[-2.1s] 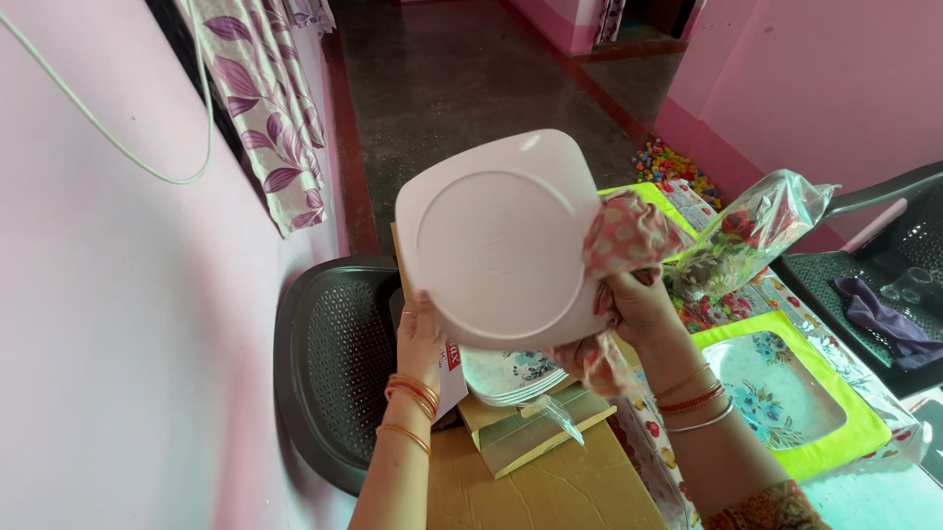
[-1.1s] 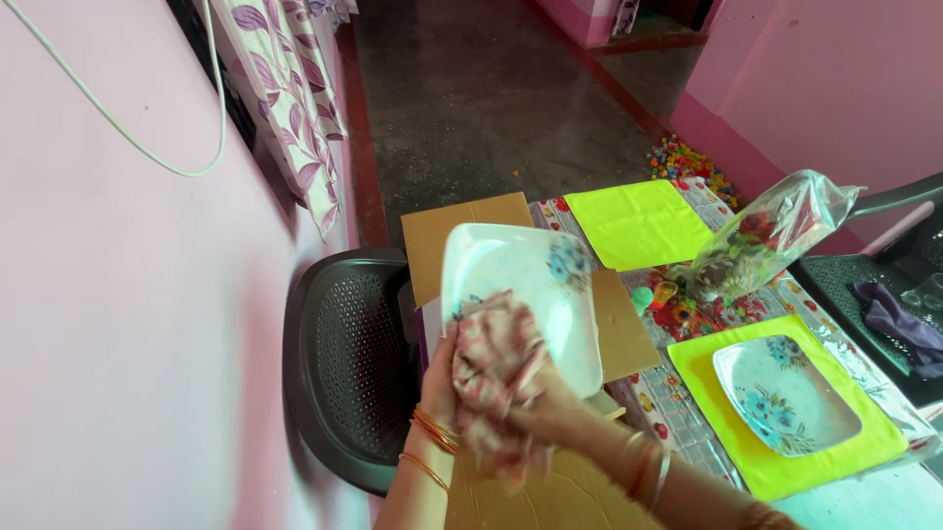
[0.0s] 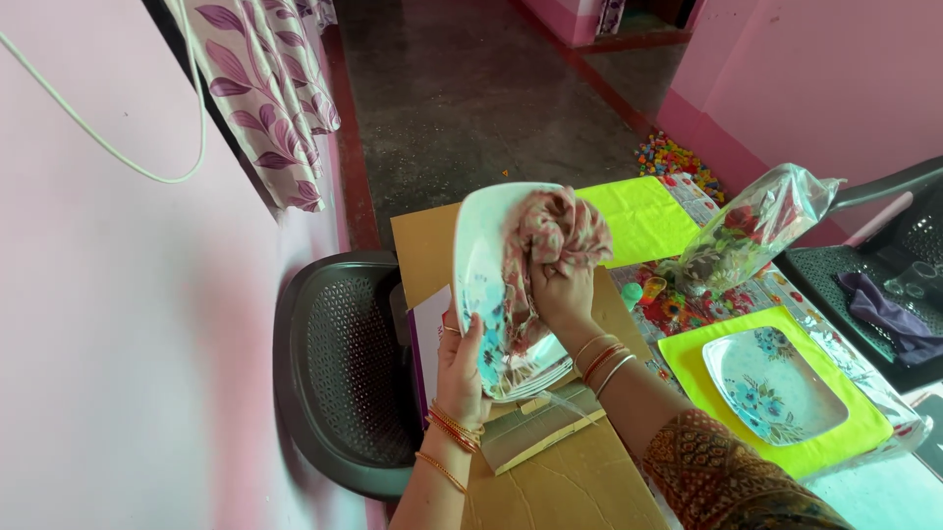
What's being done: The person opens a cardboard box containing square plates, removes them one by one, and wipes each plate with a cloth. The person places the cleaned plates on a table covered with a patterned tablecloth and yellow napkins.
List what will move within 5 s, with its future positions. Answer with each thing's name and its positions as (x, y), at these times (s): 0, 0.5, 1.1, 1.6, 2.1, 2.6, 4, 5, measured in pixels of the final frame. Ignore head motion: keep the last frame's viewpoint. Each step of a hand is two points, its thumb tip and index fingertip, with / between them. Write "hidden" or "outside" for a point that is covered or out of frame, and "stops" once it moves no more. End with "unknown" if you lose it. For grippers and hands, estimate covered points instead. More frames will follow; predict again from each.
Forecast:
square white plate with blue flowers: (508, 287) (458, 255) (420, 328) (440, 311) (561, 302) (728, 325) (771, 382) (407, 374)
pink patterned cloth: (554, 247) (487, 367) (539, 358) (566, 381) (566, 381) (566, 381) (566, 381) (540, 364)
left hand: (476, 317)/(476, 286) (416, 306)/(424, 282) (379, 346)/(383, 324) (384, 346)/(398, 324) (492, 314)/(516, 296) (641, 323)/(672, 309) (691, 392)/(700, 380) (347, 404)/(370, 405)
right hand: (533, 256)/(539, 256) (480, 406)/(486, 334) (526, 384)/(517, 354) (561, 333)/(556, 328) (664, 301)/(633, 302) (855, 348)/(807, 338) (904, 387)/(849, 376) (556, 344)/(560, 330)

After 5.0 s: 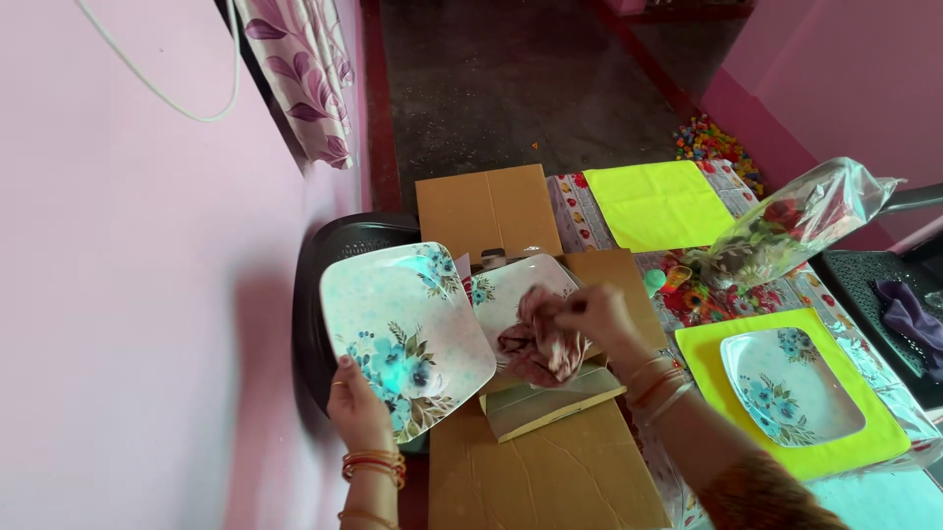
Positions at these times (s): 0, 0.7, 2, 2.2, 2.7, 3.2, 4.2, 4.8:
square white plate with blue flowers: (405, 336) (565, 283) (598, 265) (604, 254) (599, 359) (568, 351) (571, 298) (596, 317)
pink patterned cloth: (539, 339) (495, 296) (615, 286) (609, 308) (630, 252) (620, 261) (612, 278) (651, 199)
left hand: (344, 358)/(367, 362) (458, 315)/(482, 319) (572, 322)/(565, 301) (569, 330)/(564, 300) (554, 318)/(566, 288) (539, 321)/(552, 291) (548, 333)/(556, 280) (527, 323)/(551, 301)
right hand: (559, 320)/(564, 307) (514, 294)/(511, 257) (663, 210)/(648, 204) (657, 229)/(630, 237) (574, 241)/(588, 233) (603, 189)/(597, 206) (654, 203)/(636, 179) (639, 148)/(641, 154)

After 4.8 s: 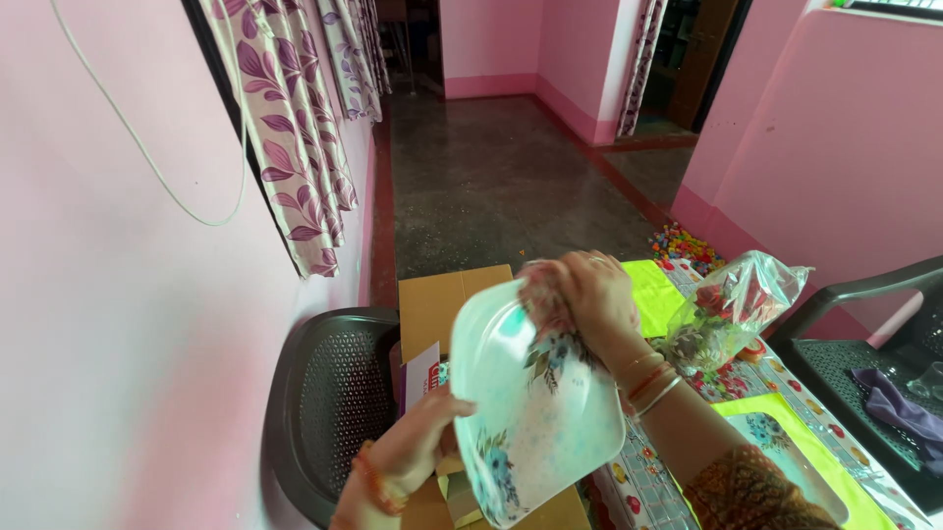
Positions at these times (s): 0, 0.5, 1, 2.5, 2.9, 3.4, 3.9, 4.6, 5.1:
square white plate with blue flowers: (533, 400) (501, 397) (500, 407) (503, 421) (499, 409) (504, 386) (503, 333) (505, 377) (515, 405)
pink patterned cloth: (557, 297) (523, 312) (528, 323) (572, 331) (517, 334) (534, 330) (517, 414) (525, 249) (568, 333)
left hand: (472, 406)/(497, 387) (468, 400)/(481, 384) (465, 411)/(475, 369) (469, 396)/(475, 387) (475, 389)/(475, 361) (485, 396)/(480, 357) (488, 410)/(478, 374) (461, 371)/(462, 351) (477, 368)/(477, 347)
right hand: (557, 259)/(563, 264) (525, 257)/(512, 259) (523, 268)/(510, 267) (500, 343)/(505, 318) (503, 299)/(492, 286) (556, 273)/(541, 269) (543, 340)/(530, 357) (529, 270)/(543, 234) (483, 335)/(479, 322)

